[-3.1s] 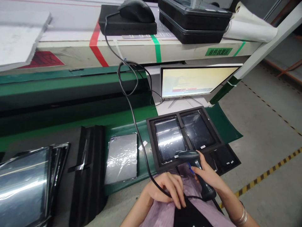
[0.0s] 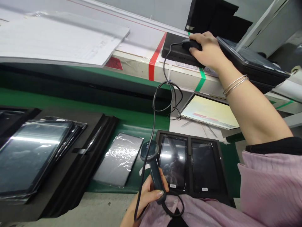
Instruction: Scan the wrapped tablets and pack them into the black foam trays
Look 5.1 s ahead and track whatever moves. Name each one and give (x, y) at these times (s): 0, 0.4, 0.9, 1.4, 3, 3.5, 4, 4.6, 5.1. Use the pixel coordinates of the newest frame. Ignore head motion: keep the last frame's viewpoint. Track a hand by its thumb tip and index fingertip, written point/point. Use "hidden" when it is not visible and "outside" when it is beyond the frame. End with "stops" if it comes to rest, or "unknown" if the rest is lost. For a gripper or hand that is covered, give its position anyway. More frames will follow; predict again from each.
black handheld barcode scanner: (153, 164) (153, 163) (154, 163) (167, 162) (201, 214) (195, 216) (196, 214) stops
left hand: (162, 193)/(163, 175) (162, 193)/(163, 176) (162, 193)/(164, 175) (177, 194)/(175, 180) unknown
right hand: (191, 50)/(189, 38) (192, 49)/(189, 38) (192, 50)/(190, 38) (199, 103)/(203, 77) (194, 209)/(201, 189) (190, 211)/(198, 191) stops

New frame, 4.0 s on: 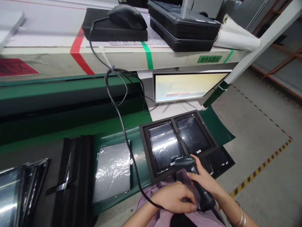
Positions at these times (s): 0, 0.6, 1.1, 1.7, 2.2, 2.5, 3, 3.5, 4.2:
black handheld barcode scanner: (193, 173) (193, 172) (193, 172) (192, 173) (193, 174) (192, 173) (190, 172) (191, 171) (190, 164)
left hand: (194, 211)/(195, 213) (194, 210)/(195, 212) (195, 211)/(195, 214) (194, 210)/(196, 212) (195, 209)/(197, 212) (196, 208)/(197, 212) (196, 206)/(196, 212) (197, 204)/(198, 210) (195, 188)/(191, 185)

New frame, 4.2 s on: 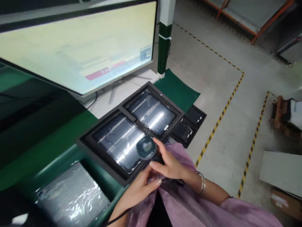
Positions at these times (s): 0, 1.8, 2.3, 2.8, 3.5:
black handheld barcode scanner: (152, 153) hidden (125, 143) (134, 137) (125, 129)
plastic-wrapped tablet with grey back: (72, 199) (72, 199) (72, 199) (72, 199) (96, 184)
black foam tray with double-labelled tablets: (187, 127) (186, 117) (191, 121) hidden hidden
right hand: (149, 165)/(151, 139) (191, 132)/(193, 133) (196, 129)/(197, 128) unknown

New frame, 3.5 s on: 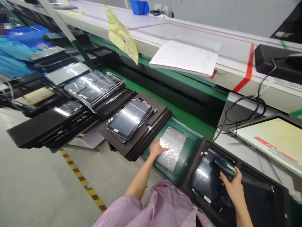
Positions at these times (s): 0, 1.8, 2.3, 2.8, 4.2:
black handheld barcode scanner: (227, 171) hidden hidden hidden (242, 215)
plastic-wrapped tablet with grey back: (170, 148) (238, 182) (221, 167) (200, 152) (185, 133)
left hand: (167, 149)/(158, 144) (209, 166)/(209, 166) (210, 168)/(204, 154) (194, 162)/(189, 149) (196, 161)/(191, 143)
right hand: (221, 171)/(234, 169) (237, 211)/(228, 188) (279, 177)/(279, 167) unknown

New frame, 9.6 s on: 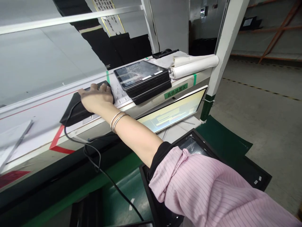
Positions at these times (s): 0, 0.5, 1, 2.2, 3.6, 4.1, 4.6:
black handheld barcode scanner: hidden (163, 182) (165, 186) outside (168, 184) (168, 185) (165, 200)
right hand: (87, 96)/(83, 94) (75, 105)/(57, 94) (175, 193)/(169, 186) outside (176, 193)/(174, 186) (176, 193)/(175, 186) (175, 211)/(168, 203)

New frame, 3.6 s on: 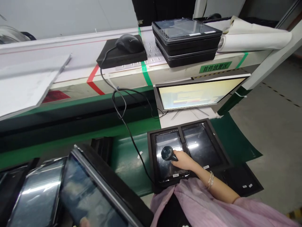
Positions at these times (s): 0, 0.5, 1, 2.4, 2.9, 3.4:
black handheld barcode scanner: (169, 154) (169, 154) (169, 162) (167, 161) (169, 152) hidden
plastic-wrapped tablet with grey back: hidden hidden (57, 204) (68, 200) (123, 184) (158, 174)
right hand: (173, 163)/(172, 158) (173, 163)/(173, 158) (173, 173)/(168, 166) (172, 169)/(168, 162) (168, 160)/(167, 145) (177, 165)/(176, 146)

